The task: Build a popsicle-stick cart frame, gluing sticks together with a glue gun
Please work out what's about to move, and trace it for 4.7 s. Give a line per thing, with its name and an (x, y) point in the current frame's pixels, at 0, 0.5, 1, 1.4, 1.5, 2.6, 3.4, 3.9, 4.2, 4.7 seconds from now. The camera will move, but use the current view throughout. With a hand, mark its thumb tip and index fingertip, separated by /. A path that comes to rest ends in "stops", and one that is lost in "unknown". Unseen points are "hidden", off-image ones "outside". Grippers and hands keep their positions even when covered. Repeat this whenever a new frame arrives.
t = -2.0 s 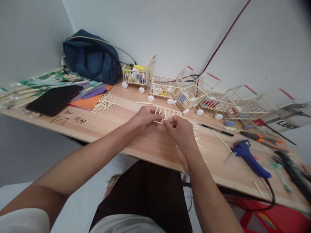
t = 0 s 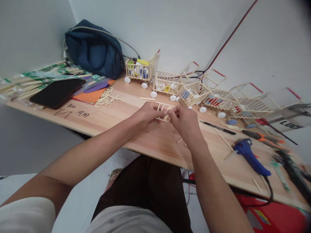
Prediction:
right hand: (170, 112)/(171, 116) (170, 111)/(171, 115) (181, 108)/(181, 112) (176, 113)/(177, 116) (176, 112)/(178, 116) (175, 110)/(176, 113) (174, 110)/(173, 113) (173, 109)/(174, 113) (170, 110)/(169, 114) (170, 110)/(169, 114)

